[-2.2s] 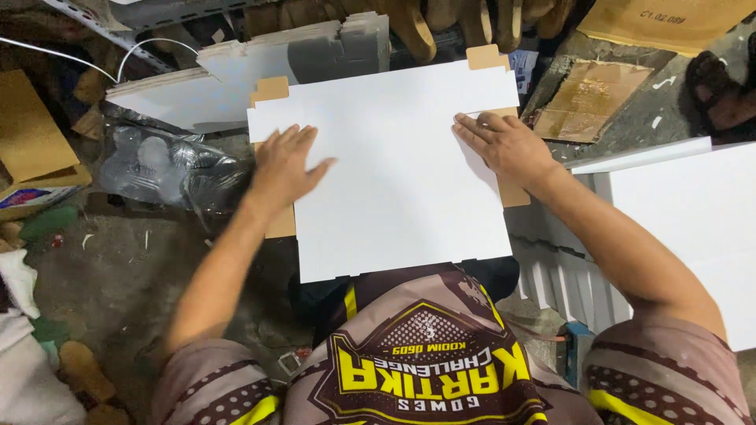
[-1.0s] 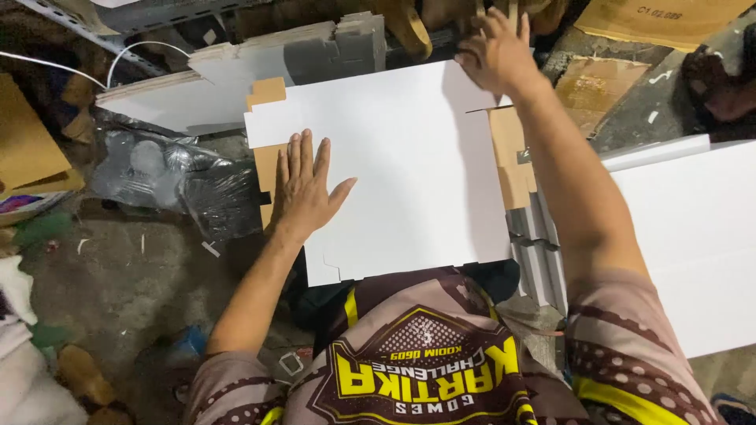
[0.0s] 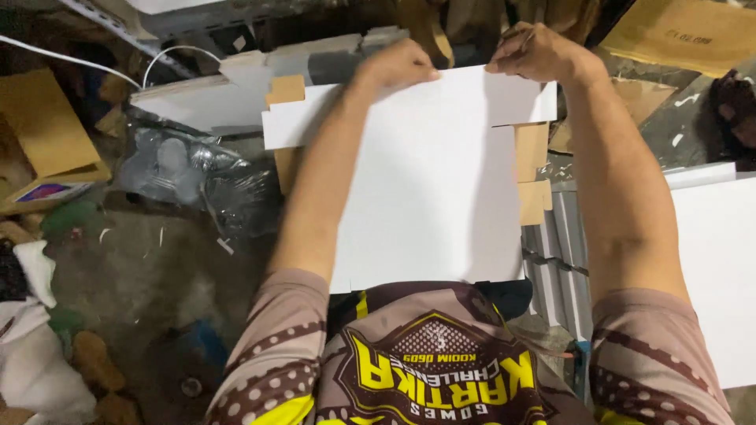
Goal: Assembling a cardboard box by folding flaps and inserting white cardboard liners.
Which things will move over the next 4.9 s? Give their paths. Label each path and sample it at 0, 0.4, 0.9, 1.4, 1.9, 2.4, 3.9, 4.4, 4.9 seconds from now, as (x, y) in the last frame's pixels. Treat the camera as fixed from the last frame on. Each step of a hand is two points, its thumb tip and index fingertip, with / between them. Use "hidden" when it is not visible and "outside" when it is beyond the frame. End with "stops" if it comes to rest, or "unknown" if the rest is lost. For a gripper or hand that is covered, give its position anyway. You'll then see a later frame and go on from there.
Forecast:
white and brown cardboard box blank: (413, 179) (404, 184) (396, 185) (398, 187) (401, 183) (399, 181) (400, 162) (391, 163) (388, 162)
left hand: (437, 79)/(416, 83) (337, 108)/(330, 104) (289, 205)/(315, 177) (301, 222)/(321, 185) (305, 218)/(316, 187) (288, 166)/(279, 195) (361, 201)/(348, 153) (378, 197)/(345, 152) (464, 181)/(443, 134)
right hand: (489, 71)/(490, 69) (471, 79)/(469, 75) (506, 169)/(476, 150) (492, 198)/(466, 169) (488, 199)/(468, 158) (493, 162)/(503, 176) (334, 197)/(339, 156) (447, 174)/(474, 132) (434, 177)/(437, 142)

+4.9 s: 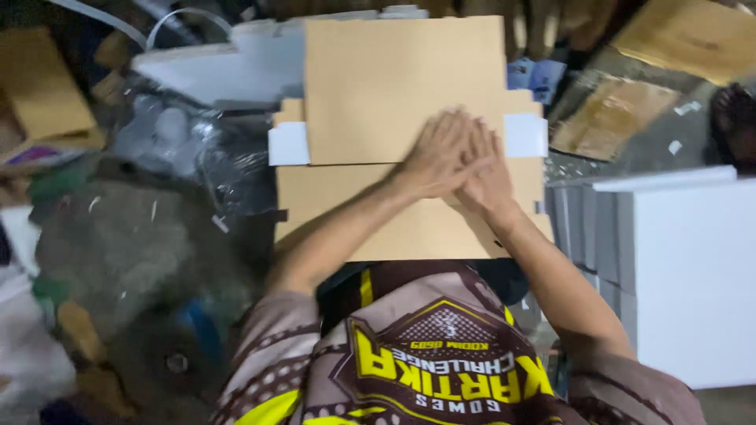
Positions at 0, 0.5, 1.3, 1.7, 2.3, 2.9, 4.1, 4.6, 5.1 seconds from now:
left hand: (484, 166)/(466, 119) (372, 170)/(343, 131) (436, 182)/(423, 132) (436, 180)/(423, 132) (440, 184)/(435, 136) (459, 189)/(476, 152) (478, 203)/(483, 158) stops
right hand: (452, 162)/(457, 127) (449, 167)/(457, 128) (521, 151)/(526, 132) (503, 145)/(517, 123) (453, 157)/(465, 135) (474, 187)/(481, 155) (485, 82)/(500, 85) (491, 47)/(499, 54) (515, 17)/(503, 19)

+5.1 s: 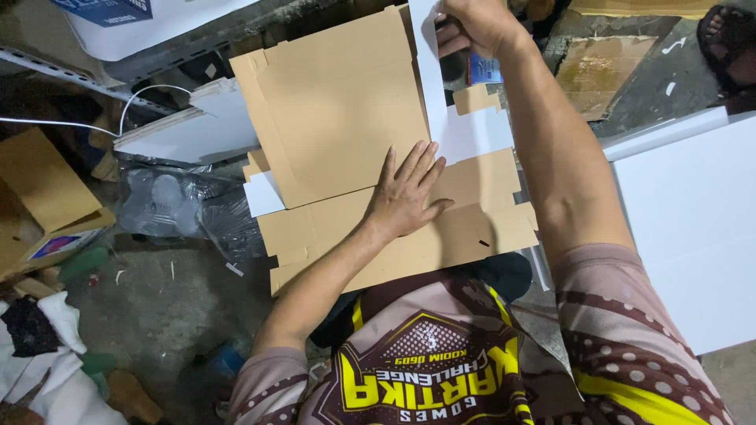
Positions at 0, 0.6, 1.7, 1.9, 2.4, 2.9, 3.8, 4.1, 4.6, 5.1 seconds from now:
left hand: (452, 202)/(443, 157) (452, 201)/(443, 158) (451, 202)/(445, 156) (451, 202)/(444, 157) (452, 201)/(445, 158) (450, 201)/(444, 157) (429, 193)/(425, 177) (284, 157)/(273, 150) (297, 177)/(276, 171) (330, 192)/(308, 173)
right hand: (435, 12)/(426, 16) (438, 1)/outside (423, 16)/(439, 29) (421, 12)/(438, 35) (429, 4)/(428, 10) outside/(432, 4) (416, 154)/(412, 144) (411, 160)/(410, 147) stops

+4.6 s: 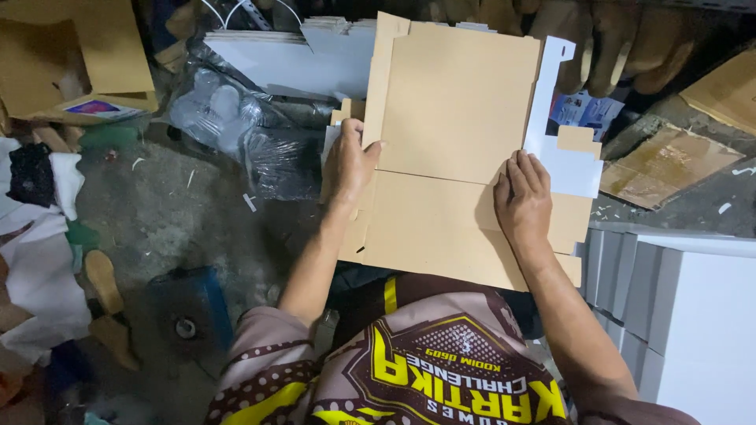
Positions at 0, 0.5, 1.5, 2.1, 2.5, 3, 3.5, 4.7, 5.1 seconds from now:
white and brown cardboard box blank: (456, 158) (463, 163) (467, 161) (471, 152) (475, 155) (475, 161) stops
left hand: (382, 144)/(364, 130) (411, 171)/(396, 144) (386, 106)/(380, 92) (399, 143)/(388, 147) (392, 156)/(381, 156) (388, 150)/(391, 148) (397, 149)/(392, 152) (362, 67)/(354, 24) (372, 39)/(379, 20)
right hand: (505, 173)/(510, 160) (505, 174)/(511, 161) (391, 202)/(390, 171) (403, 202)/(395, 181) (389, 156)/(389, 153) (372, 119)/(383, 127) (400, 30)/(413, 35) (410, 22)/(421, 37) (401, 29)/(415, 38)

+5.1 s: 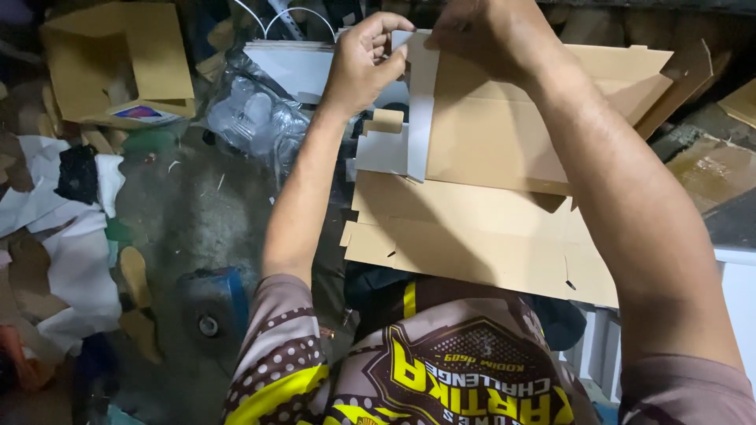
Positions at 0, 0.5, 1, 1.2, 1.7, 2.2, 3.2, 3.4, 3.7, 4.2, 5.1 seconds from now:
white and brown cardboard box blank: (502, 170) (503, 171) (499, 170) (501, 169) (502, 170) (502, 170) (501, 167) (500, 167) (494, 163) (504, 154) (509, 154)
left hand: (404, 48)/(412, 30) (395, 49)/(403, 55) (396, 68)/(390, 44) (407, 76)/(391, 53) (416, 79)/(389, 58) (413, 81)/(411, 49) (432, 83)/(406, 44) (445, 79)/(425, 49) (402, 60)/(391, 95) (415, 78)/(417, 82) (421, 69)/(428, 55)
right hand: (432, 38)/(445, 47) (432, 40)/(441, 46) (432, 36)/(445, 45) (435, 35)/(440, 45) (438, 34)/(443, 45) (437, 36)/(442, 44) (412, 34)/(432, 20) (452, 7)/(466, 31) (501, 32)/(514, 39) unknown

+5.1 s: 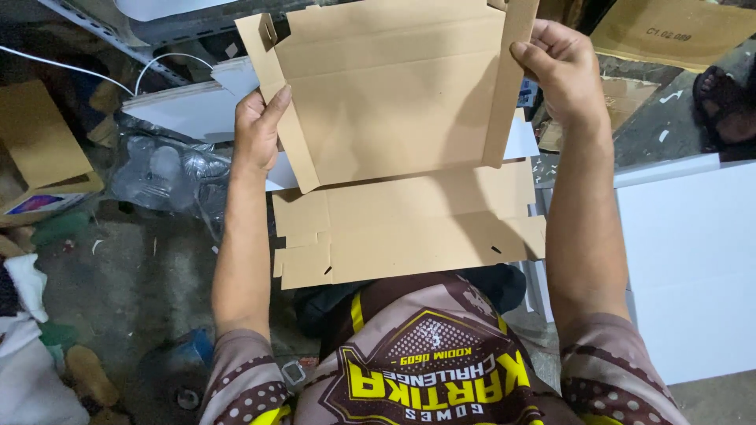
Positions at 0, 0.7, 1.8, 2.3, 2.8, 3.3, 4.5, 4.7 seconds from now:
left hand: (288, 90)/(293, 74) (291, 95)/(292, 74) (292, 99)/(294, 78) (289, 99)/(291, 78) (289, 100)/(291, 79) (276, 82)/(276, 70) (280, 93)/(277, 83) (275, 101)/(284, 94)
right hand: (517, 44)/(506, 30) (522, 52)/(518, 46) (503, 68)/(503, 77) (530, 65)/(512, 43) (531, 35)/(526, 62) (526, 36)/(521, 58) stops

